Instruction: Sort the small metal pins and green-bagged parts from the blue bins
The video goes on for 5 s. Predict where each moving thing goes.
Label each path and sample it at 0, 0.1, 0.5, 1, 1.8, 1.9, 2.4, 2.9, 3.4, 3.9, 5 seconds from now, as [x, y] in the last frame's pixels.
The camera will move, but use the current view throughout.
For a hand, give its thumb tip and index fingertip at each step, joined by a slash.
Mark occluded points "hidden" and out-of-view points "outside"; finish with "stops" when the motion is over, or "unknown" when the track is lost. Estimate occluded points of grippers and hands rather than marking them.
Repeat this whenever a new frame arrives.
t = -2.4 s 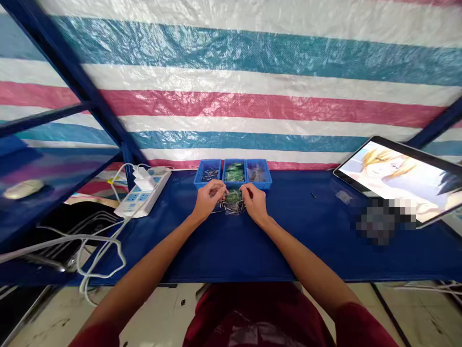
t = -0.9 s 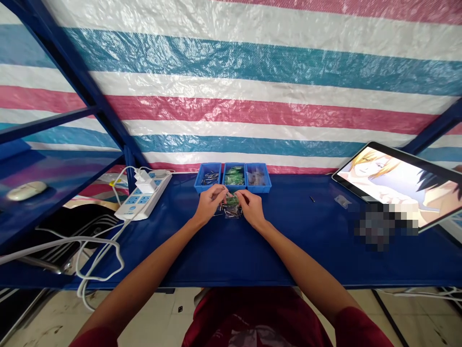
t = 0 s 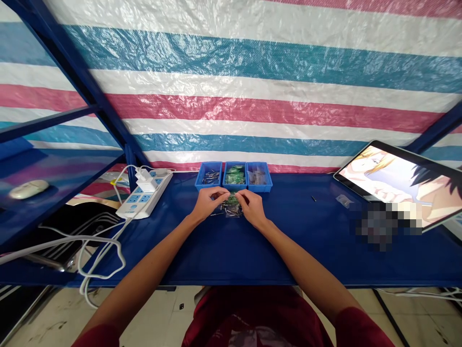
small metal pin: [232, 193] [232, 193] [205, 177] hidden hidden hidden hidden hidden hidden hidden hidden
left hand: [230, 195]/[229, 196] [230, 195]/[227, 199] [206, 173]/[208, 180] [217, 214]/[213, 212] [230, 195]/[231, 195] [229, 195]/[230, 194] [229, 195]/[230, 195] [227, 190]/[227, 193] [228, 192]/[229, 194] stops

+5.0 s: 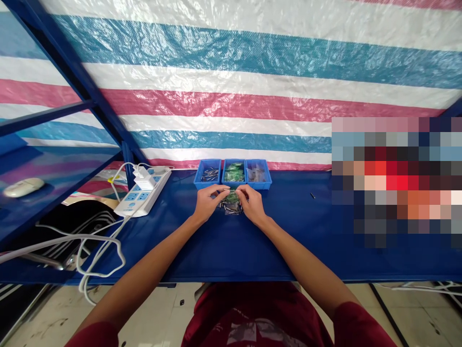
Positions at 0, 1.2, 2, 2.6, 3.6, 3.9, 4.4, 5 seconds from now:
small clear plastic bag: hidden hidden hidden hidden [219, 194] [230, 193] [230, 187] [231, 193]
left hand: [229, 191]/[229, 190] [227, 190]/[227, 182] [227, 192]/[227, 195] [224, 190]/[226, 189] [219, 190]/[218, 192] [230, 192]/[228, 193] [230, 191]/[227, 185] [230, 190]/[226, 186]
right hand: [237, 191]/[234, 194] [231, 197]/[230, 198] [240, 189]/[235, 193] [241, 188]/[237, 193] [237, 191]/[234, 192] [231, 195]/[230, 197] [236, 191]/[235, 197] [238, 193]/[230, 186]

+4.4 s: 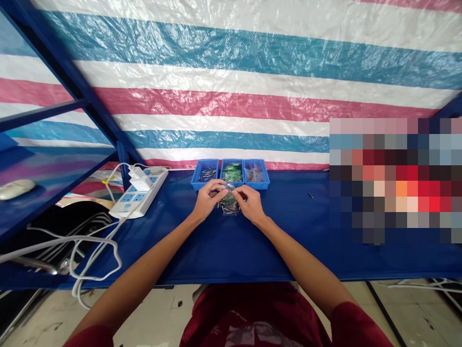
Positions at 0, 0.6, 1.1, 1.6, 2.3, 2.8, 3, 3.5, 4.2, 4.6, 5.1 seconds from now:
small clear plastic bag: [228, 187] [229, 193] [230, 193] [228, 191] [228, 194] [243, 178] [254, 173] [254, 173] [254, 173] hidden hidden
small clear plastic bag: hidden hidden hidden hidden hidden [230, 208] [230, 208] [232, 207] [233, 196] [240, 184] [239, 184]
left hand: [228, 191]/[225, 186] [228, 190]/[224, 186] [229, 193]/[228, 194] [225, 188]/[226, 190] [227, 188]/[222, 202] [218, 182]/[219, 190] [219, 184]/[218, 189] [232, 207]/[229, 204] [233, 204]/[226, 202] [247, 233]/[253, 228] [245, 223]/[250, 216]
right hand: [234, 191]/[233, 197] [236, 193]/[228, 186] [235, 193]/[230, 190] [234, 192]/[231, 195] [233, 194]/[230, 195] [245, 181]/[245, 185] [248, 180]/[247, 182] [237, 201]/[238, 202] [237, 195]/[237, 197] [245, 184]/[245, 187] [245, 184]/[245, 186]

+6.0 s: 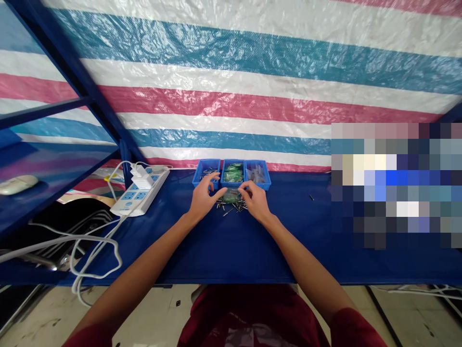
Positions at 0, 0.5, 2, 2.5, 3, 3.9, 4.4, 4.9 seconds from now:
left hand: [225, 188]/[221, 176] [229, 194]/[228, 197] [227, 190]/[228, 192] [229, 191]/[227, 197] [230, 195]/[230, 196] [229, 193]/[229, 192] [228, 191]/[226, 199] [230, 193]/[229, 191]
right hand: [240, 189]/[239, 192] [238, 191]/[235, 192] [238, 195]/[230, 185] [236, 194]/[232, 195] [238, 193]/[233, 193] [236, 192]/[233, 195] [238, 193]/[232, 192] [242, 192]/[232, 186]

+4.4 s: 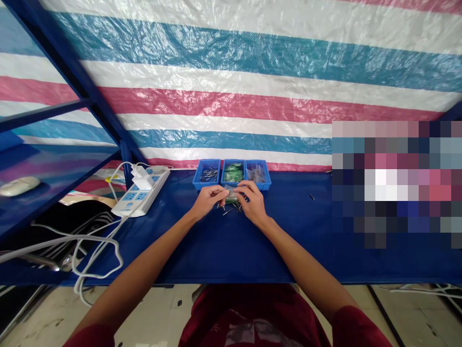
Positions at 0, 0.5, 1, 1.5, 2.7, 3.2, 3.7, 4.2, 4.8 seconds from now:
small clear plastic bag: [232, 194] [234, 192] [231, 190] [255, 173] [256, 174] [256, 174] [256, 174] hidden hidden
left hand: [228, 191]/[226, 199] [230, 193]/[229, 191] [228, 192]/[229, 189] [224, 188]/[224, 191] [222, 192]/[227, 190] [226, 189]/[221, 181] [229, 193]/[228, 194] [227, 191]/[225, 198] [221, 185]/[226, 188]
right hand: [237, 192]/[232, 192] [242, 191]/[232, 186] [235, 192]/[234, 193] [254, 178]/[256, 172] [234, 192]/[232, 195] [238, 195]/[229, 184] [236, 193]/[230, 187] [237, 191]/[232, 190] [238, 190]/[235, 193]

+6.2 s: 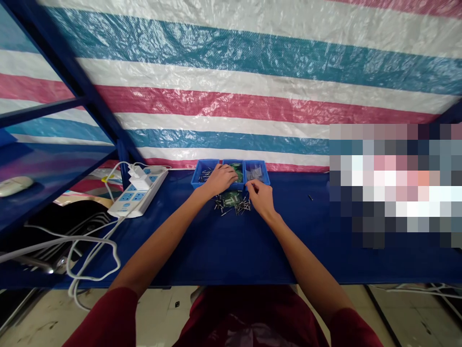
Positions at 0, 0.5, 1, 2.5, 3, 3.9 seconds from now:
left hand: [238, 178]/[237, 180] [224, 221]/[219, 216] [224, 211]/[222, 210] [226, 185]/[227, 185] [231, 186]/[233, 185] [226, 191]/[229, 190]
right hand: [248, 184]/[244, 188] [245, 214]/[248, 210] [242, 208]/[244, 208] [239, 186]/[236, 189] [240, 185]/[237, 188] [238, 191]/[236, 191]

